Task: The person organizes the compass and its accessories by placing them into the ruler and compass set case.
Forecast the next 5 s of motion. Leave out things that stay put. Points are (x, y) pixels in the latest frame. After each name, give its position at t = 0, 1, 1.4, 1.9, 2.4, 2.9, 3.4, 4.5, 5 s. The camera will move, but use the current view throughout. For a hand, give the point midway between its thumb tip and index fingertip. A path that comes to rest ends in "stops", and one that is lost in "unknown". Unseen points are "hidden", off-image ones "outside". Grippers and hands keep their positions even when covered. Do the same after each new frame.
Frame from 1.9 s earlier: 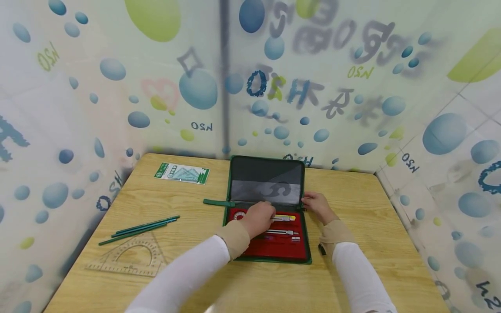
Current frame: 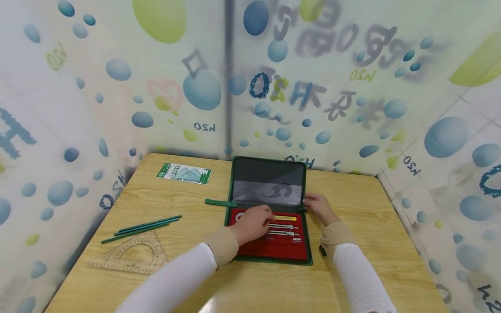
green pencil: (149, 223) (152, 223) (153, 222) (154, 216) (161, 212) (181, 212) (211, 216) (267, 244) (267, 245)
left hand: (266, 222) (159, 220) (159, 222) (161, 216) (171, 210) (191, 210) (221, 218) (275, 246) (275, 247)

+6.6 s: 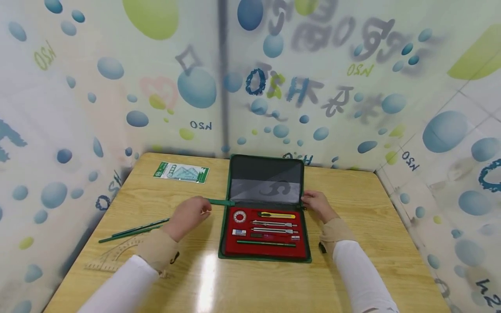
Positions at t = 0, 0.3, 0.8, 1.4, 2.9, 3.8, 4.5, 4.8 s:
green pencil: (143, 227) (145, 226) (146, 226) (149, 223) (227, 224) (266, 244) stops
left hand: (206, 214) (171, 213) (146, 224) (149, 222) (229, 223) (268, 247) stops

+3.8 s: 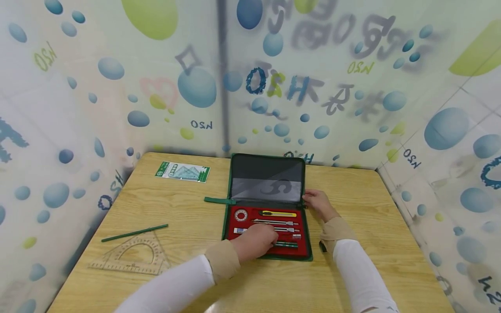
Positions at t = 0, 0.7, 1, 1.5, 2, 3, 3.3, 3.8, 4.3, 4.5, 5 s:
green pencil: (135, 233) (135, 233) (135, 233) (135, 233) (135, 233) (135, 232) (138, 229) (144, 224) (162, 218) (167, 217) (189, 215)
left hand: (269, 246) (269, 244) (270, 244) (262, 238) (200, 212) (141, 230) (143, 227) (150, 222) (167, 216) (174, 216) (196, 213)

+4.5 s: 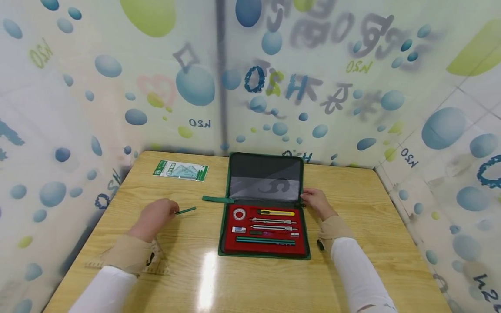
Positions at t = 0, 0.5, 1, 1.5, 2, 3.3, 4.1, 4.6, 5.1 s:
green pencil: (165, 216) (186, 213) (212, 216) (237, 222) (256, 221) (266, 241) stops
clear triangle ruler: (149, 261) (149, 261) (149, 261) (149, 261) (149, 261) (149, 261) (149, 261) (149, 261) (146, 250)
left hand: (172, 215) (194, 212) (219, 216) (242, 222) (259, 226) (273, 249) (272, 247) (222, 225) unknown

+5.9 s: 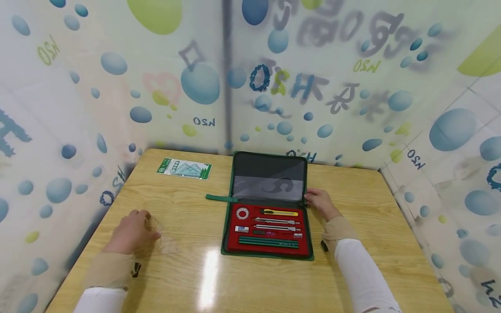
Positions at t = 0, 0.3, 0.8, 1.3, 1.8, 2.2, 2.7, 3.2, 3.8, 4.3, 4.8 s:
clear triangle ruler: (149, 239) (158, 229) (169, 224) (170, 223) (171, 223) (172, 212) (185, 198) (243, 178) (272, 177) stops
left hand: (150, 227) (154, 221) (158, 213) (158, 214) (159, 212) (162, 198) (177, 183) (231, 162) (272, 166) stops

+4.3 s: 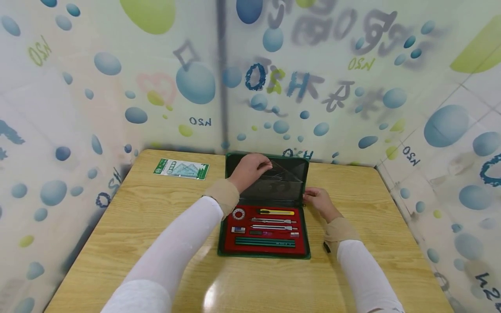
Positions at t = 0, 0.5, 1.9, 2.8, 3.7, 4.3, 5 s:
left hand: (268, 168) (266, 168) (260, 164) (260, 161) (264, 159) (262, 162) (266, 163)

